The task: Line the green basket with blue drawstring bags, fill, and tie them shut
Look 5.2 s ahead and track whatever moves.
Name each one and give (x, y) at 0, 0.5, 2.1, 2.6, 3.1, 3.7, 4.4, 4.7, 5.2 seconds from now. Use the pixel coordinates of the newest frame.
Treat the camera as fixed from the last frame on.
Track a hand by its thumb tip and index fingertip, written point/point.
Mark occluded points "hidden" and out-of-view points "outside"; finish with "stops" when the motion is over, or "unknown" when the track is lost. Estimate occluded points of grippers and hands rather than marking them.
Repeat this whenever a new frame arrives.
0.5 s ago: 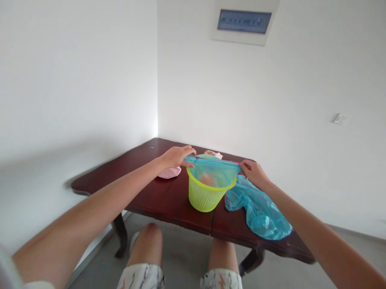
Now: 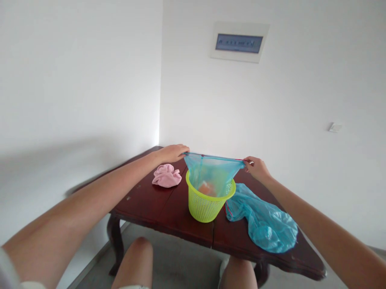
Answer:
blue drawstring bag with trash: (212, 174) (212, 173) (233, 205) (227, 197) (210, 209) (230, 209) (237, 213) (228, 212) (236, 230)
left hand: (184, 155)/(188, 156) (189, 148)/(191, 149) (250, 175)/(262, 187) unknown
right hand: (244, 161)/(242, 163) (238, 153)/(240, 157) (255, 171)/(251, 175) (282, 164)/(274, 165) (209, 193)/(207, 179) (227, 157)/(222, 168) (250, 174)/(236, 189) (242, 197)/(254, 217) (230, 192)/(234, 206)

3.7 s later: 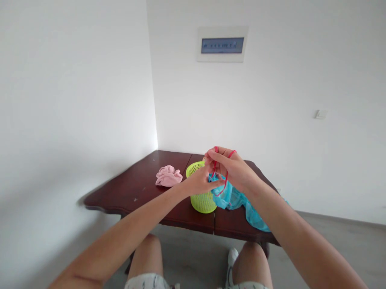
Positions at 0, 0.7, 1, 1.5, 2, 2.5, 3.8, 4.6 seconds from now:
blue drawstring bag with trash: (221, 193) (223, 193) (218, 195) (222, 205) (215, 197) (218, 191) (216, 186) hidden
left hand: (226, 183)/(222, 170) (219, 172)/(213, 182) (216, 162)/(213, 174) (229, 199)/(221, 204) (216, 172)/(218, 189) (217, 184)/(219, 182) (205, 192)/(206, 195) (204, 191)/(204, 188)
right hand: (208, 150)/(208, 159) (226, 160)/(220, 174) (227, 181)/(237, 195) (213, 175)/(218, 186) (218, 192)/(226, 208) (228, 189)/(222, 181) (240, 163)/(241, 170) unknown

